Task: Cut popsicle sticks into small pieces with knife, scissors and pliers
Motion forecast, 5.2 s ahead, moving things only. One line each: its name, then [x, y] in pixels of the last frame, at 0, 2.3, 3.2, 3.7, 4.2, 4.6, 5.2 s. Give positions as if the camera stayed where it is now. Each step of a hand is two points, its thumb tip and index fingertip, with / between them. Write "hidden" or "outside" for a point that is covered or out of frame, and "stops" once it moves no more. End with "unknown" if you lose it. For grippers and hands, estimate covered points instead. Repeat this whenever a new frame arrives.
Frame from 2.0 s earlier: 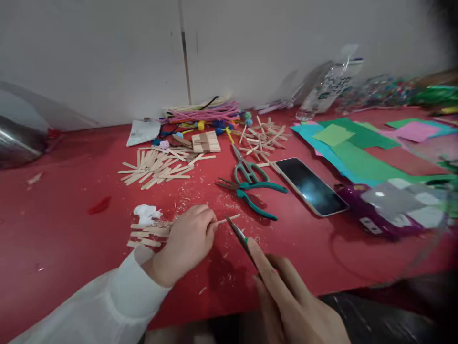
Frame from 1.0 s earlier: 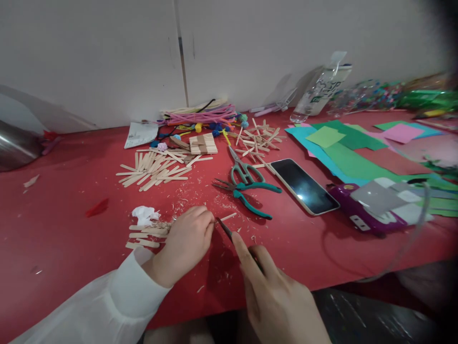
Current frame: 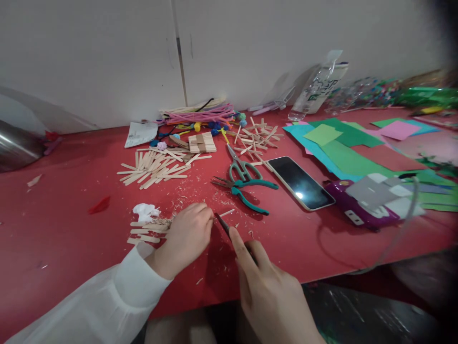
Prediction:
wooden popsicle stick: [222, 215] [207, 201] [217, 211] stops
left hand: [208, 216]/[210, 226] [197, 205]/[198, 211] [203, 215]/[204, 222] stops

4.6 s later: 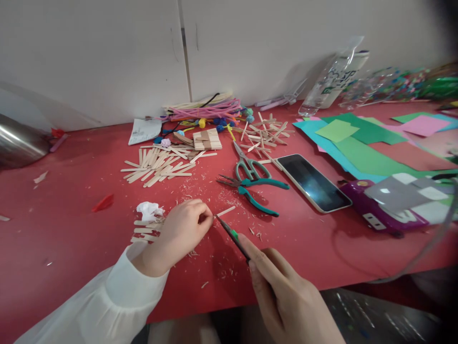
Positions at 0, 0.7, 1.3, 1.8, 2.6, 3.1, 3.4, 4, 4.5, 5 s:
green utility knife: [238, 242] [235, 237] [239, 241] [238, 241] [236, 242] [231, 233] [240, 241] [243, 244] [240, 242] [239, 238]
right hand: [254, 268]/[239, 234] [251, 264]/[237, 232] [257, 271]/[241, 235] [253, 268]/[238, 235] [251, 266]/[236, 234] [247, 260]/[232, 231] [254, 265]/[239, 233] [259, 280]/[246, 241] [256, 271]/[242, 236] [258, 255]/[238, 232]

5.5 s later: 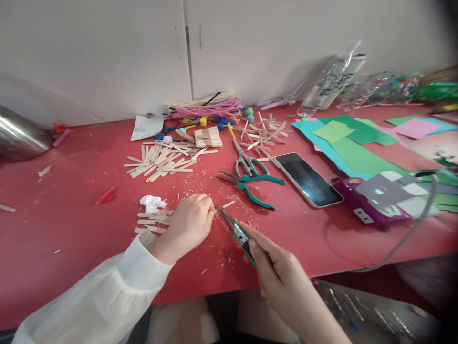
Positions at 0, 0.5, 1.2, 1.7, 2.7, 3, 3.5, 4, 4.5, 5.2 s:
green utility knife: [240, 236] [238, 227] [234, 231] [235, 231] [233, 231] [244, 230] [232, 146] [233, 149] [229, 154] [205, 191]
wooden popsicle stick: [223, 207] [223, 207] [222, 207] [222, 207] [223, 208] [223, 205] [212, 167] [217, 171] [206, 170] [184, 160]
left hand: [210, 208]/[211, 217] [209, 208]/[209, 216] [208, 209]/[209, 217] [208, 208]/[209, 218] [207, 208]/[210, 217] [207, 208]/[209, 216] [204, 179]/[203, 184] [214, 181]/[209, 185] [208, 175]/[206, 186] [185, 170]/[188, 173]
right hand: [251, 240]/[237, 225] [252, 246]/[239, 221] [249, 253]/[238, 225] [250, 254]/[239, 225] [255, 256]/[235, 227] [261, 251]/[237, 225] [219, 159]/[230, 167] [217, 161]/[224, 168] [217, 163]/[221, 171] [214, 189]/[213, 186]

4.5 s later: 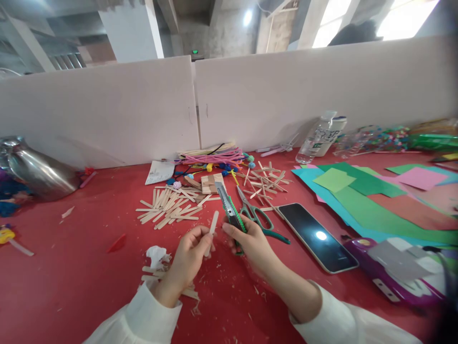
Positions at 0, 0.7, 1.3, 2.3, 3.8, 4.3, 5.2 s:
green utility knife: [233, 216] [212, 247] stops
wooden popsicle stick: [213, 226] [193, 216] [211, 220] [177, 209] [178, 212] [187, 215] [186, 215]
scissors with pale green handles: [250, 210] [250, 210] [248, 209] [223, 247] [229, 257] [228, 262] [227, 263]
left hand: [214, 233]/[212, 243] [194, 228]/[195, 230] [211, 230]/[206, 237] [182, 215]/[179, 224] [176, 221]/[173, 230] [179, 219]/[180, 230] [178, 219]/[179, 231]
right hand: [223, 223]/[227, 227] [220, 245]/[220, 239] [248, 219]/[258, 220] [211, 281]/[231, 263] [219, 276]/[234, 273] [217, 283]/[237, 281] [216, 282]/[238, 280]

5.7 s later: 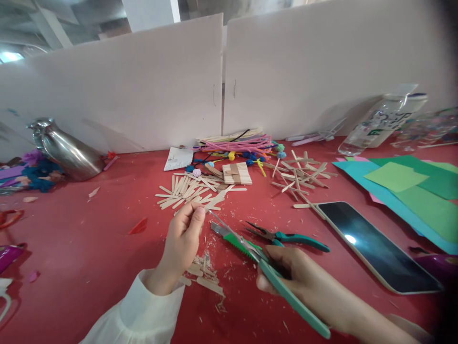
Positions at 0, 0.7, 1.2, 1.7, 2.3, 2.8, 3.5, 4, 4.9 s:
wooden popsicle stick: [212, 203] [212, 204] [212, 203] [212, 204] [210, 204] [211, 203] [210, 199] [209, 199] [224, 192]
scissors with pale green handles: [263, 263] [263, 262] [262, 264] [257, 266] [256, 251] [262, 265] [254, 249] [257, 253] [268, 231]
left hand: [202, 206]/[201, 223] [204, 206]/[204, 220] [204, 208]/[202, 224] [203, 209]/[203, 224] [206, 209]/[204, 220] [207, 209]/[204, 220] [203, 207]/[204, 213] [203, 207]/[203, 214] [227, 192]/[222, 201]
right hand: [247, 283]/[268, 282] [249, 283]/[268, 283] [246, 283]/[271, 285] [259, 283]/[270, 287] [267, 269]/[274, 267] [261, 278]/[269, 287] [248, 264]/[269, 267] [246, 266]/[267, 270] [260, 245]/[282, 249]

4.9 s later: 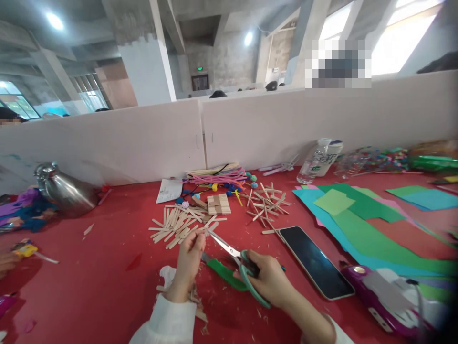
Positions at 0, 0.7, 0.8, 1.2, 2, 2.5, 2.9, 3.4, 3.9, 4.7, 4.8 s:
scissors with pale green handles: [241, 260] [245, 269] [245, 269] [246, 271] [248, 275] [249, 278] [248, 278] [247, 273] [248, 276] [250, 283] [246, 279]
left hand: [209, 232]/[207, 237] [205, 233]/[206, 244] [206, 233]/[206, 245] [205, 234]/[206, 245] [206, 235]/[207, 247] [205, 236]/[209, 245] [205, 236]/[209, 247] stops
right hand: [236, 272]/[251, 274] [237, 278]/[256, 286] [237, 279]/[256, 287] [238, 283]/[258, 289] [239, 290]/[258, 291] [240, 293]/[259, 294] [241, 293]/[259, 295] [239, 285]/[257, 291] [240, 288]/[258, 294] stops

